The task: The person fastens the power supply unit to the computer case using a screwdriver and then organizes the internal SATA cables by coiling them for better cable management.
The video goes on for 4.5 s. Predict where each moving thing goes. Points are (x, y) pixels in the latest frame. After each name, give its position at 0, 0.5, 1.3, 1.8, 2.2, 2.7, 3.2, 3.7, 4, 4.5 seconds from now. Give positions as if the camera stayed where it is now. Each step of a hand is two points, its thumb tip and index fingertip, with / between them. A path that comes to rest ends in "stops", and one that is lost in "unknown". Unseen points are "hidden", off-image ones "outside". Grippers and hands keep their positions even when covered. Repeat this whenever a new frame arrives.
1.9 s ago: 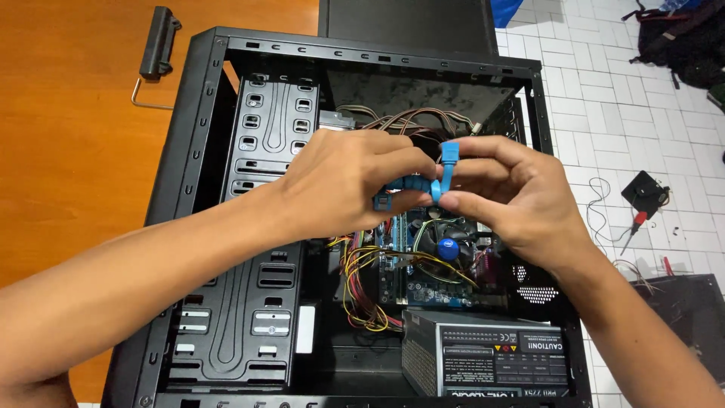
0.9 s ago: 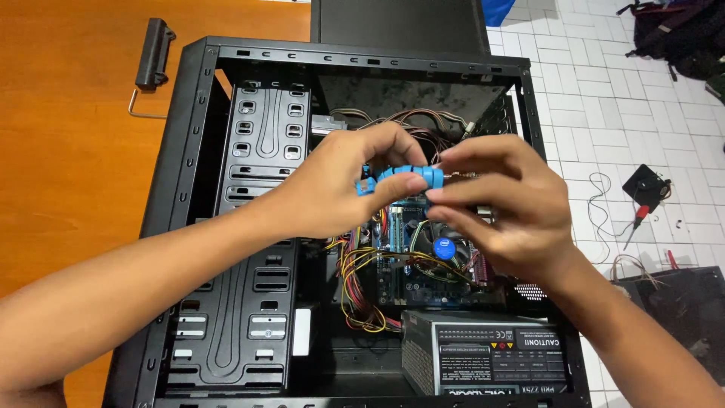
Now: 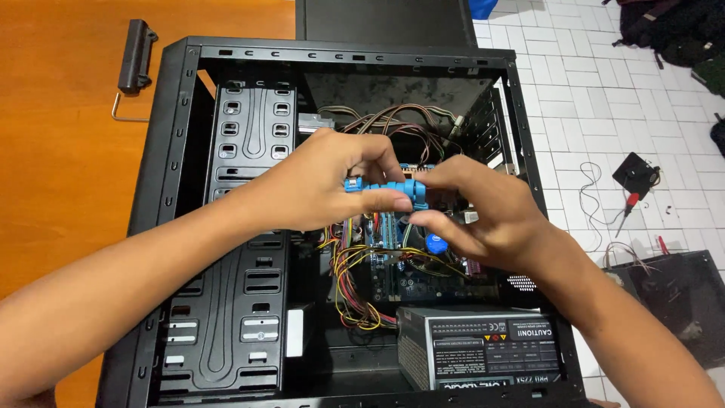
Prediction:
blue SATA cable: (394, 189) (404, 202) (397, 199) (394, 205) (390, 200) (398, 198) (400, 177) (394, 193) (407, 178) (410, 167)
screwdriver with black and red handle: hidden hidden hidden (353, 215) (341, 210) (355, 193) (369, 177) (367, 176) (365, 175) (365, 164)
left hand: (407, 210)/(393, 191) (406, 206)/(395, 208) (400, 203)/(397, 196) (393, 202)/(390, 196) (389, 184)/(397, 189) (393, 196)/(389, 191) (380, 196)/(384, 156) (379, 173)/(377, 156) (389, 211)/(396, 160) (378, 181)/(387, 168)
right hand: (418, 214)/(420, 179) (427, 212)/(421, 201) (418, 212)/(407, 189) (419, 211)/(414, 202) (421, 201)/(417, 202) (415, 210)/(415, 192) (431, 190)/(434, 162) (427, 199)/(422, 197) (435, 178)/(442, 166) (437, 182)/(444, 160)

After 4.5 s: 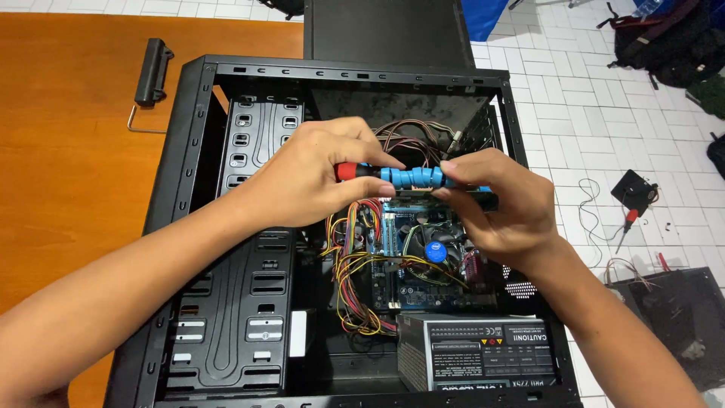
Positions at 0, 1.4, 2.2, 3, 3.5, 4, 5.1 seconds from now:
blue SATA cable: (415, 177) (402, 187) (405, 183) (402, 191) (395, 195) (402, 187) (405, 193)
screwdriver with black and red handle: (372, 173) (360, 182) (365, 182) (360, 190) (356, 194) (360, 189) hidden
left hand: (384, 190)/(393, 178) (376, 181)/(397, 177) (393, 188)/(400, 170) (394, 196)/(395, 176) (389, 206)/(399, 201) (393, 196)/(396, 172) (380, 178)/(386, 200)
right hand: (440, 192)/(447, 171) (427, 198)/(421, 171) (428, 193)/(428, 176) (424, 198)/(416, 170) (423, 200)/(416, 197) (426, 201)/(419, 166) (425, 206)/(425, 178)

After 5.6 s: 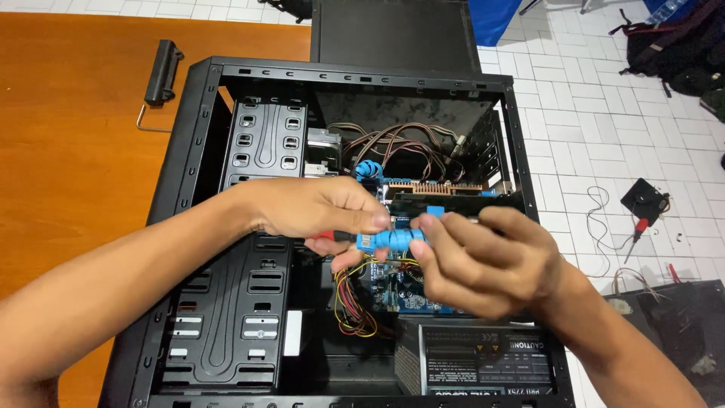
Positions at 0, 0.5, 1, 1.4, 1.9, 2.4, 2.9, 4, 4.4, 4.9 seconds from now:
blue SATA cable: (395, 239) (402, 208) (402, 202) (405, 206) (404, 204) (407, 202) (406, 204) (392, 206) (377, 168) (405, 123)
screwdriver with black and red handle: (347, 237) (356, 215) (365, 194) (366, 201) (361, 203) (359, 201) (359, 206) (346, 178) (326, 160) (314, 94)
left hand: (381, 219)/(374, 253) (386, 209)/(384, 196) (387, 202)/(380, 190) (385, 203)/(393, 209) (383, 209)/(385, 198) (376, 200)/(387, 214) (384, 201)/(387, 195) (374, 202)/(366, 189) (356, 182)/(344, 144) (315, 97)/(306, 111)
right hand: (423, 237)/(430, 248) (424, 218)/(409, 192) (423, 213)/(413, 193) (422, 212)/(415, 196) (421, 212)/(418, 193) (429, 198)/(432, 191) (419, 214)/(411, 196) (417, 218)/(381, 186) (396, 165)/(378, 149) (382, 137)/(381, 131)

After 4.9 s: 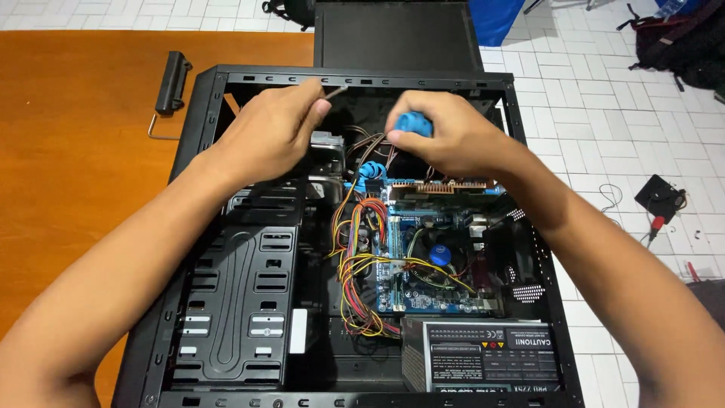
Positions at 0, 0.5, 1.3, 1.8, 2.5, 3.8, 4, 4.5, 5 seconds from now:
blue SATA cable: (412, 125) (357, 135) (375, 154) (372, 155) (367, 163) (365, 163) (371, 166) (372, 172) (372, 172)
screwdriver with black and red handle: (322, 99) (307, 125) (322, 142) (321, 141) (321, 145) (325, 146) (324, 146) (279, 91) (270, 75)
left hand: (322, 101)/(314, 116) (314, 148)/(312, 130) (318, 162)/(317, 144) (304, 160)/(317, 145) (313, 166)/(311, 145) (322, 167)/(315, 148) (321, 164)/(323, 146) (303, 90)/(297, 92) (298, 73)/(281, 86)
right hand: (389, 139)/(388, 133) (356, 146)/(359, 143) (367, 156)/(356, 152) (367, 149)/(355, 142) (347, 162)/(340, 152) (340, 160)/(344, 151) (339, 162)/(342, 148) (330, 163)/(335, 142) (334, 159)/(344, 142)

